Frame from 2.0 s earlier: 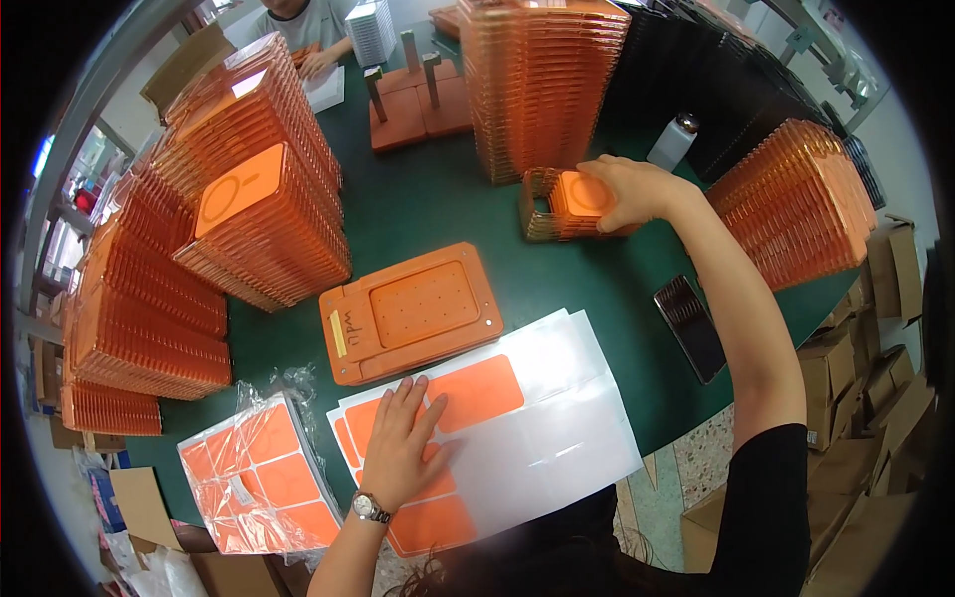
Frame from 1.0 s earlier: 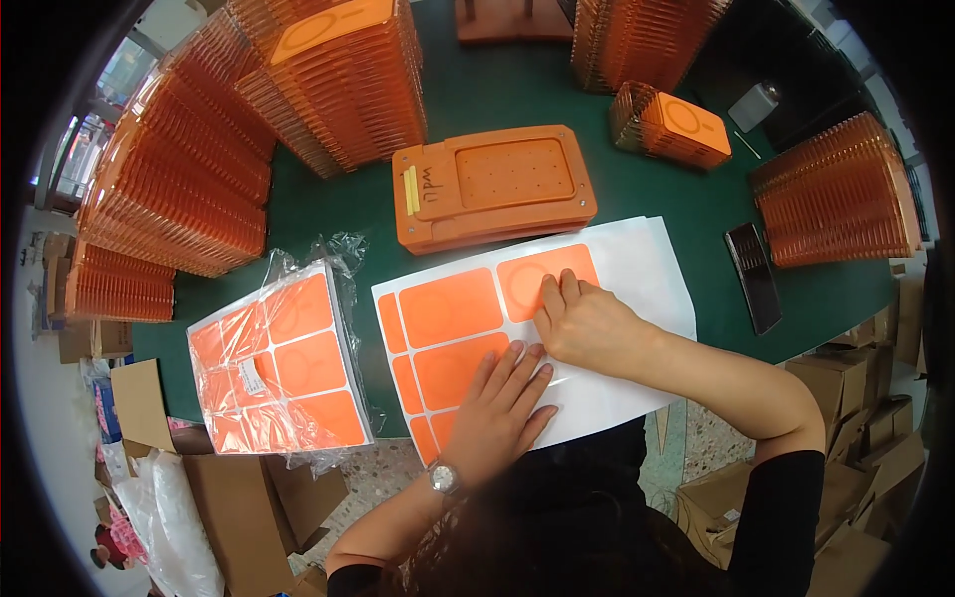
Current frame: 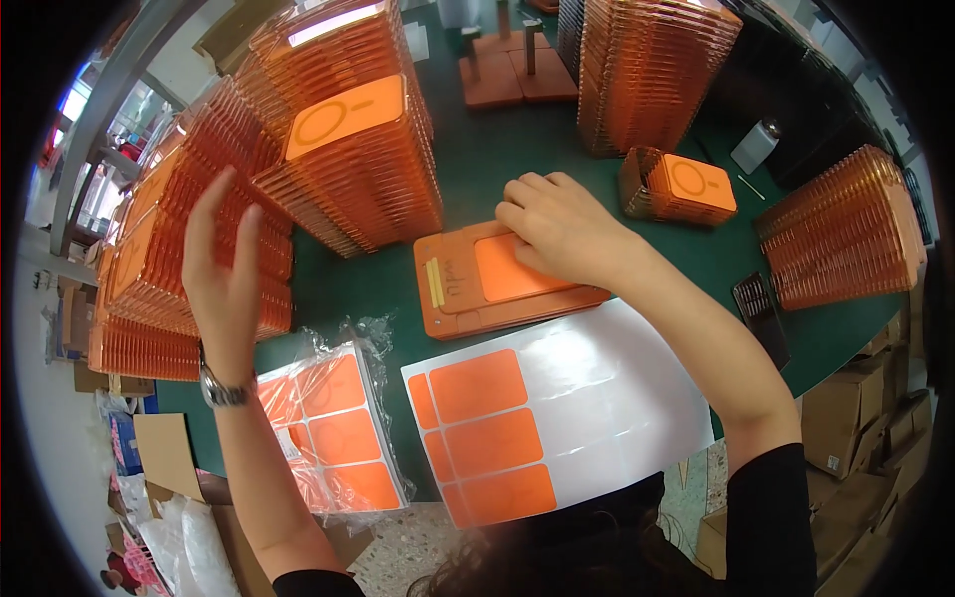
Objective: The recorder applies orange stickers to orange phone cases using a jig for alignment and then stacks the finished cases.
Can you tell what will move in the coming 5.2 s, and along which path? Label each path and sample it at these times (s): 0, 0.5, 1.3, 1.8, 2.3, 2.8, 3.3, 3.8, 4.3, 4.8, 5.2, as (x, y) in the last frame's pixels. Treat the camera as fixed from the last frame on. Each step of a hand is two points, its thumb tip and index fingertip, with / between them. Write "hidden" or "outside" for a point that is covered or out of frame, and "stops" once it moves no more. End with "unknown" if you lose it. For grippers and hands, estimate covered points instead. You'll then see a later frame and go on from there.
clear orange phone case: (337, 121) (329, 115) (509, 259) (510, 259) (496, 274) (676, 171) (678, 181) (693, 178) stops
left hand: (246, 210)/(231, 174) (246, 198)/(250, 191) (442, 295)/(414, 242) (442, 302)/(418, 245) (457, 323)/(446, 245) (497, 399)/(498, 368) (492, 389)/(499, 369) (490, 400)/(492, 379) (517, 519)/(525, 516) (520, 512)/(528, 510) (511, 507)/(519, 505)
right hand: (523, 240)/(515, 224) (595, 201)/(599, 200) (563, 216)/(571, 240) (565, 273)/(576, 209) (516, 312)/(493, 220) (680, 203)/(673, 134) (698, 210)/(692, 141) (524, 502)/(512, 482) (538, 505)/(525, 483) (544, 506)/(531, 486) (535, 507)/(530, 491)

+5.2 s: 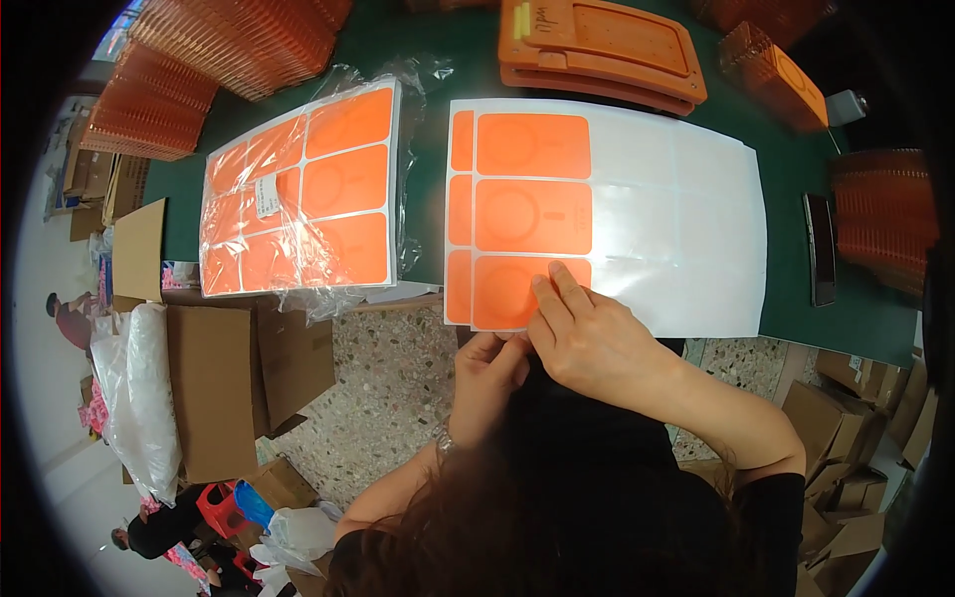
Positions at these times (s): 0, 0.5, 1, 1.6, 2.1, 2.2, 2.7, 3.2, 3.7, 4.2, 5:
orange sticker: (524, 293) (521, 283) (571, 166) (618, 45) (644, 43) (644, 43) (644, 43) hidden hidden hidden hidden
clear orange phone case: outside outside outside outside outside outside (568, 12) (603, 45) (596, 48) stops
white sticker backing sheet: (622, 221) (628, 227) (626, 244) (630, 223) stops
left hand: (520, 334)/(531, 334) (515, 328)/(531, 338) (497, 332)/(512, 364) (289, 52)/(304, 44) outside outside (480, 41)/(475, 35) (545, 58)/(534, 1) (530, 52)/(490, 6) (527, 71)/outside (535, 81)/(525, 5)
right hand: (555, 336)/(556, 310) (546, 334)/(556, 316) (619, 136)/(620, 124) (632, 35)/(633, 22) (667, 14)/(676, 14) (693, 21)/(697, 27) (690, 52)/(684, 58) (665, 36)/(662, 62) (664, 35)/(665, 63) (667, 30)/(667, 64) (673, 31)/(666, 67)

